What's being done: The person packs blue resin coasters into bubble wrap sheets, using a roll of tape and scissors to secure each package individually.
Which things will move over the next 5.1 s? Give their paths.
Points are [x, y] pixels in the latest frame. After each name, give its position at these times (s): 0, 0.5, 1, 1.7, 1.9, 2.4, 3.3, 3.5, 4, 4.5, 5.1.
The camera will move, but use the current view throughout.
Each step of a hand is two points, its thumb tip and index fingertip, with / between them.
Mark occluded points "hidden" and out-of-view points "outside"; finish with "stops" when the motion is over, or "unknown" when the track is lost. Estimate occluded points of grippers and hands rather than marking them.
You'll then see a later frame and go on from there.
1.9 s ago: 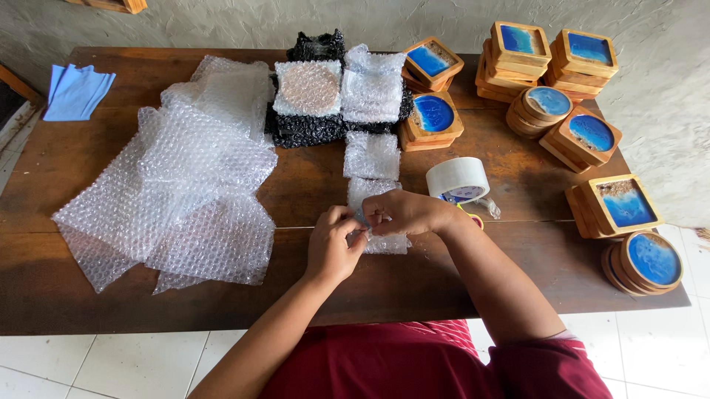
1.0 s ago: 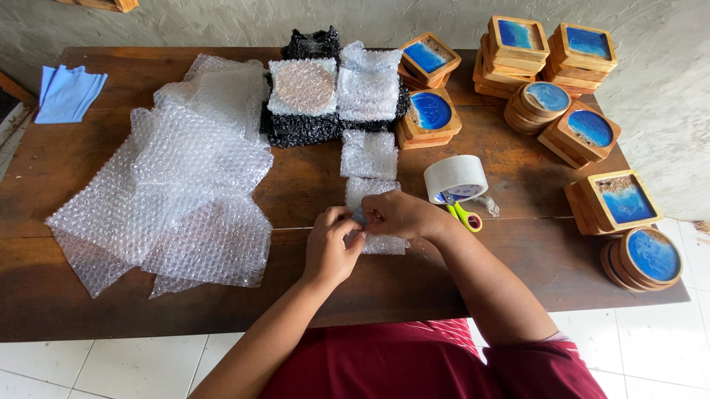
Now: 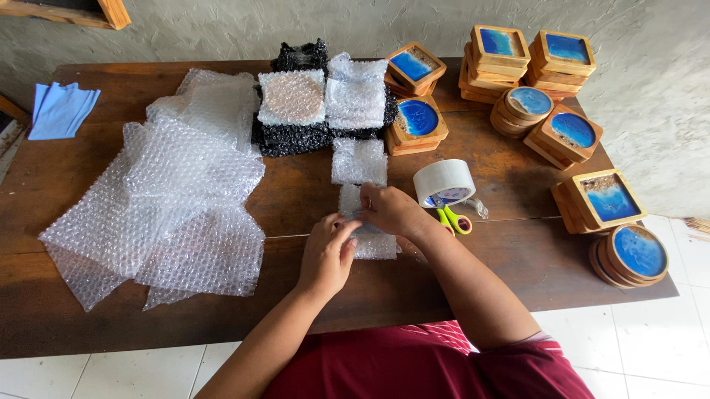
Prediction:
roll of clear tape: [444, 183] [444, 183] [446, 186] [430, 207] [433, 207] [440, 222] [444, 228] [445, 230] [449, 230] stops
green-handled scissors: [446, 214] [448, 217] [449, 219] [478, 262] [505, 251] [479, 211] [475, 212] [487, 224] [528, 250] [524, 234] [520, 228]
left hand: [353, 240]/[355, 226] [353, 242]/[359, 232] [418, 193]/[434, 181] [441, 173]/[439, 182] [437, 178]/[435, 184] [446, 194]/[448, 198] [456, 186]/[457, 192] [459, 191]/[461, 196] [482, 191]/[472, 202] [489, 196]/[470, 204] [489, 195]/[467, 200]
right hand: [359, 217]/[366, 204] [410, 205]/[409, 201] [446, 232]/[459, 213] [482, 286]/[484, 265] [503, 282]/[500, 254] [462, 210]/[478, 194] [463, 221]/[481, 200] [469, 248]/[485, 211] [537, 278]/[525, 242] [537, 257]/[519, 226] [534, 245]/[518, 222]

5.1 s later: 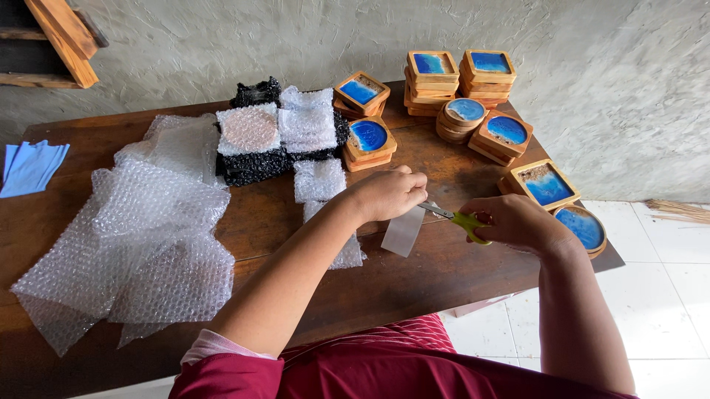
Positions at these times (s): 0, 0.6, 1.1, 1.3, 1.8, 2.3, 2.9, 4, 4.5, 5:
roll of clear tape: [403, 231] [405, 228] [406, 227] [404, 228] [416, 206] [409, 208] stops
green-handled scissors: [458, 218] [459, 225] [436, 249] [421, 240] [416, 225] stops
small strip of clear tape: hidden [421, 196] [405, 190] [398, 188] [379, 182] [359, 206] [346, 251] [346, 178] [346, 179] [347, 172]
left hand: [425, 193]/[410, 200] [417, 198]/[421, 191] [416, 196]/[424, 183] [418, 193]/[430, 180] [369, 198]/[383, 178] [344, 219]/[364, 204] [316, 251]/[340, 249] [323, 227]/[318, 225] [316, 227]/[309, 224] [312, 240]/[321, 231]
right hand: [475, 233]/[461, 215] [478, 251]/[461, 223] [446, 264]/[448, 241] [422, 252]/[433, 239] [422, 238]/[430, 234] [417, 231]/[423, 232] [346, 262]/[344, 264] [334, 218]/[351, 181] [338, 224]/[352, 184] [341, 227]/[358, 174]

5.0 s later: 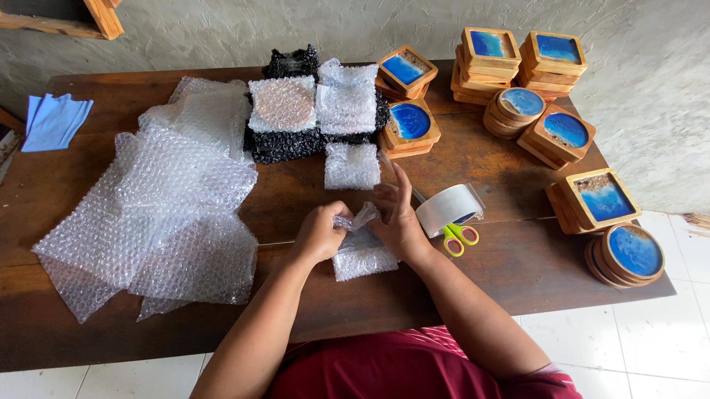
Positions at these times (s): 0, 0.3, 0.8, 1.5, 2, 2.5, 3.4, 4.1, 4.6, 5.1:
small strip of clear tape: [386, 161] [366, 173] [352, 199] [359, 213] [374, 223] hidden hidden hidden hidden hidden
left hand: [340, 230]/[350, 221] [339, 228]/[351, 227] [335, 238]/[346, 239] [366, 277]/[360, 244] [369, 276]/[356, 245] [368, 277]/[351, 250] [367, 278]/[355, 243] [367, 276]/[360, 242] [366, 276]/[360, 257] [365, 277]/[359, 258]
right hand: [373, 220]/[399, 165] [377, 230]/[374, 171] [383, 239]/[364, 197] [382, 241]/[362, 210] [385, 229]/[377, 217] [353, 225]/[358, 226] [356, 229]/[365, 227] [361, 228]/[366, 224] [354, 234]/[363, 228] [358, 233]/[370, 205]

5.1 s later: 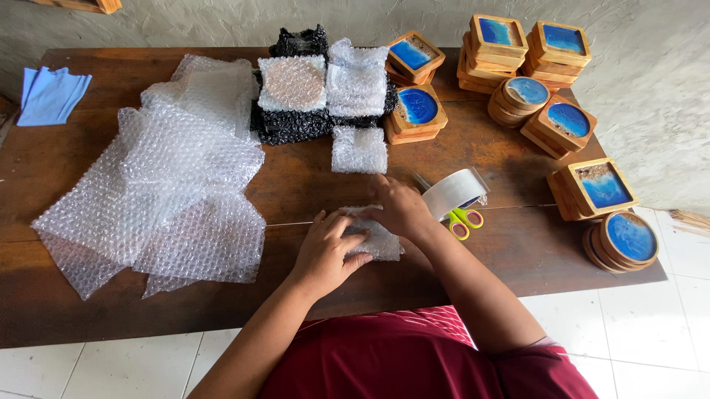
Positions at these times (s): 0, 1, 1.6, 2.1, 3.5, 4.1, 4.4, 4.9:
bubble-wrapped blue coaster: [372, 235] [362, 233] [367, 231] [360, 148] [359, 162] stops
clear bubble wrap sheet: [193, 178] [193, 178] [193, 178] [193, 178] [185, 207] [294, 209] [341, 265] [329, 241]
left hand: [372, 257]/[366, 239] [364, 245]/[361, 229] [355, 236]/[339, 232] [338, 147]/[331, 149] [253, 245]/[250, 247] [281, 241]/[261, 227] [302, 255]/[243, 211] [267, 222]/[271, 225]
right hand: [364, 216]/[376, 189] [361, 243]/[363, 209] [383, 234]/[396, 221] [382, 156]/[388, 139] [231, 214]/[218, 194] [355, 173]/[349, 182] [378, 219]/[372, 233] [416, 228]/[413, 194]

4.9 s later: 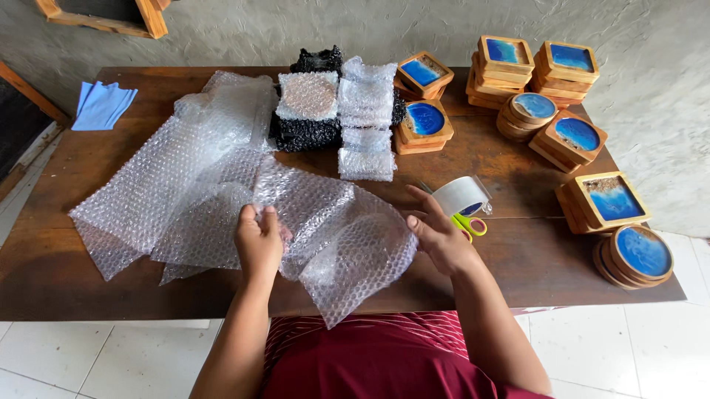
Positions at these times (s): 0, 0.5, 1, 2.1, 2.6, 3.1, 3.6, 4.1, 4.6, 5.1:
clear bubble wrap sheet: [331, 235] [332, 233] [340, 243] [341, 244] [341, 244] [341, 244] [341, 244] [344, 244] [346, 242] [350, 240]
round wooden coaster with light blue resin: [534, 106] [534, 106] [534, 106] [529, 104] [495, 116] [380, 219] [350, 235] [355, 233] [362, 229] [364, 227]
left hand: [273, 210]/[276, 213] [261, 223]/[259, 222] [354, 250]/[351, 222] [385, 252]/[383, 213] [386, 249]/[385, 212] [342, 216]/[353, 211] [339, 229]/[334, 209] [362, 262]/[349, 200] [370, 259]/[354, 199] [370, 256]/[367, 218]
right hand: [409, 219]/[410, 190] [360, 283]/[357, 248] [388, 281]/[381, 259] [501, 112]/[542, 97] [472, 144]/[518, 92] [371, 258]/[389, 187] [342, 274]/[350, 209] [396, 234]/[404, 197] [422, 230]/[427, 228] [411, 244]/[449, 227]

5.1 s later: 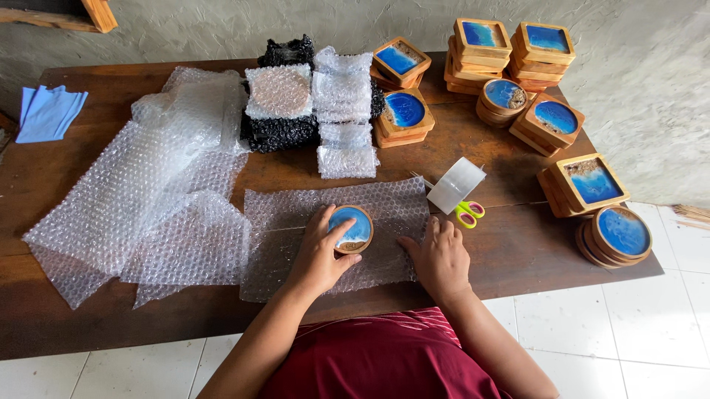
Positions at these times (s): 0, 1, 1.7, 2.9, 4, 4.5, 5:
clear bubble wrap sheet: [336, 239] [308, 241] [309, 249] [322, 240] [320, 240] [320, 241] [330, 238]
left hand: [358, 259]/[352, 219] [316, 224]/[333, 211] [317, 227]/[316, 231] [324, 230]/[332, 207] [325, 236]/[329, 229] [277, 246]/[268, 243] [302, 238]/[297, 242]
right hand: [399, 242]/[435, 222] [341, 252]/[348, 200] [335, 261]/[338, 207] [349, 248]/[358, 204] [345, 245]/[329, 217] [346, 246]/[330, 232] [346, 247]/[328, 215]

